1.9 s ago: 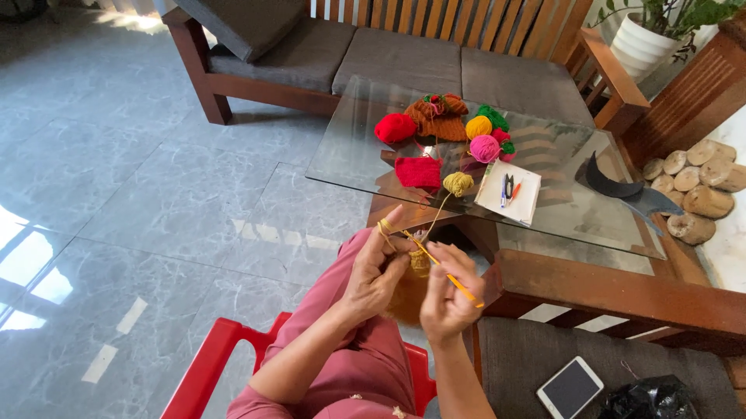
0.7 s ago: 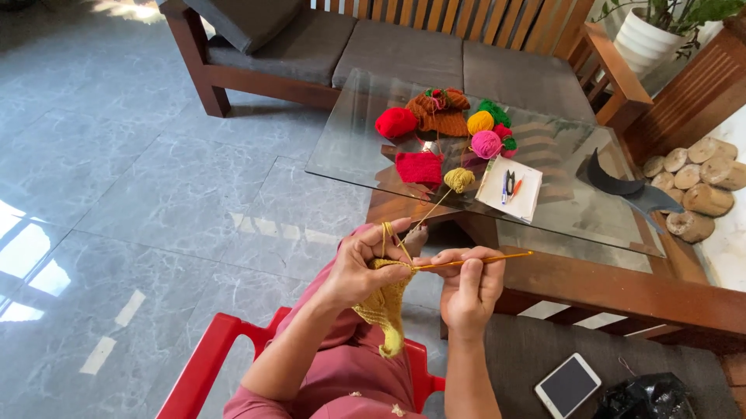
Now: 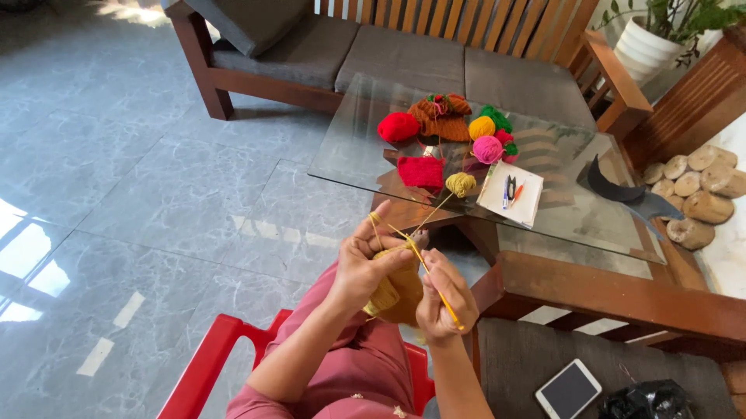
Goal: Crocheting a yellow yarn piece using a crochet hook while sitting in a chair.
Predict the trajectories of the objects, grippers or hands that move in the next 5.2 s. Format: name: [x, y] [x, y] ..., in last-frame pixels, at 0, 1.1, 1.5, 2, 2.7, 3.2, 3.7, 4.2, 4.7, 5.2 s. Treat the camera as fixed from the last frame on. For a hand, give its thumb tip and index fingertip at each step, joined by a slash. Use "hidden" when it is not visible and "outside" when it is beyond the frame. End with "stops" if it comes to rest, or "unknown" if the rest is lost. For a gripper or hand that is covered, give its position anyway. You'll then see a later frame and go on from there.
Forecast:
orange crochet hook: [434, 280] [458, 269] [483, 261] [473, 272] [473, 275] [477, 269] [431, 272] [452, 276] [455, 273] [478, 281]
yellow crocheted piece: [396, 291] [408, 311] [425, 297] [424, 300] [395, 317] [395, 313] [402, 309] [405, 306] [401, 310] [400, 303]
pale mustard-yellow yarn ball: [460, 184] [460, 184] [460, 184] [461, 207] hidden hidden hidden hidden hidden hidden
left hand: [412, 253]/[390, 201] [418, 273]/[427, 236] [410, 261]/[398, 259] [436, 270]/[387, 194] [417, 264]/[395, 201] [414, 264]/[407, 210] [419, 260]/[382, 202] [423, 265]/[393, 202] [419, 267]/[397, 205] [412, 263]/[403, 208]
right hand: [424, 277]/[431, 274] [458, 270]/[461, 268] [486, 263]/[486, 257] [474, 270]/[474, 270] [469, 271]/[474, 269] [479, 268]/[479, 264] [426, 271]/[432, 272] [441, 275]/[449, 274] [447, 274]/[454, 272] [475, 281]/[484, 279]

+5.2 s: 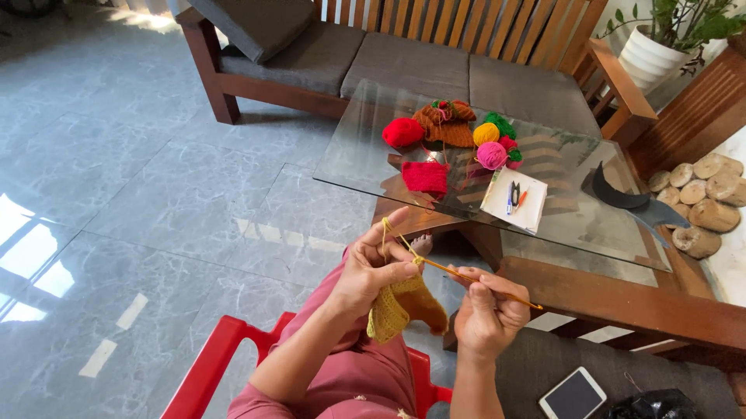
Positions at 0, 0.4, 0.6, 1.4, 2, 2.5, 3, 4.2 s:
orange crochet hook: [480, 284] [480, 280] [475, 276] [470, 277] [465, 269] [481, 275] [451, 294] [473, 276]
yellow crocheted piece: [402, 305] [403, 315] [404, 309] [408, 325] [403, 310] [394, 310] [406, 294] [400, 319]
left hand: [414, 266]/[406, 211] [413, 270]/[417, 224] [423, 271]/[413, 217] [427, 278]/[410, 213] [421, 274]/[413, 220] [417, 271]/[412, 223] [416, 263]/[402, 217] [420, 273]/[418, 228]
right hand: [477, 285]/[486, 282] [484, 281]/[489, 278] [475, 278]/[484, 274] [467, 279]/[470, 277] [473, 269]/[472, 267] [483, 274]/[483, 273] [447, 286]/[444, 283] [475, 276]/[477, 276]

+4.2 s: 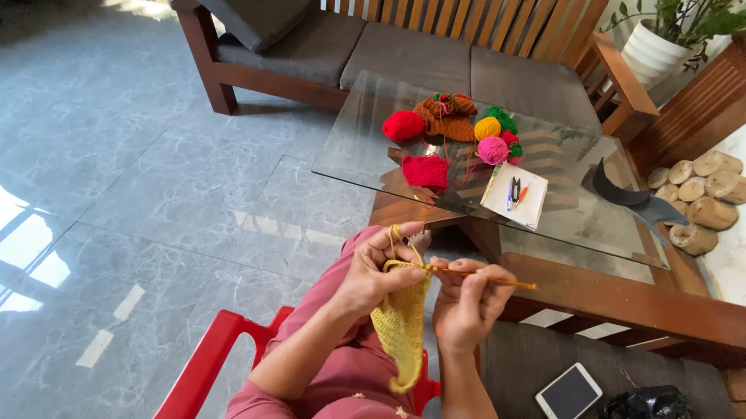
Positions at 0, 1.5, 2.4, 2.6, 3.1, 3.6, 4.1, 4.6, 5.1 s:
orange crochet hook: [476, 276] [466, 274] [473, 277] [448, 276] [470, 278] [475, 283] [457, 272] [458, 279] [469, 268]
yellow crocheted piece: [401, 319] [398, 317] [422, 312] [412, 317] [396, 308] [387, 334] [410, 304] [416, 304] [401, 307]
left hand: [422, 272]/[420, 226] [422, 274]/[424, 234] [434, 279]/[395, 202] [431, 271]/[391, 206] [414, 265]/[397, 204] [407, 281]/[422, 233] [427, 278]/[410, 215] [437, 282]/[425, 222] [426, 278]/[422, 223]
right hand: [478, 276]/[479, 276] [469, 275]/[473, 272] [473, 276]/[475, 276] [444, 274]/[444, 274] [465, 278]/[474, 276] [478, 281]/[482, 280] [449, 266]/[454, 269] [455, 276]/[451, 281] [486, 267]/[486, 264]

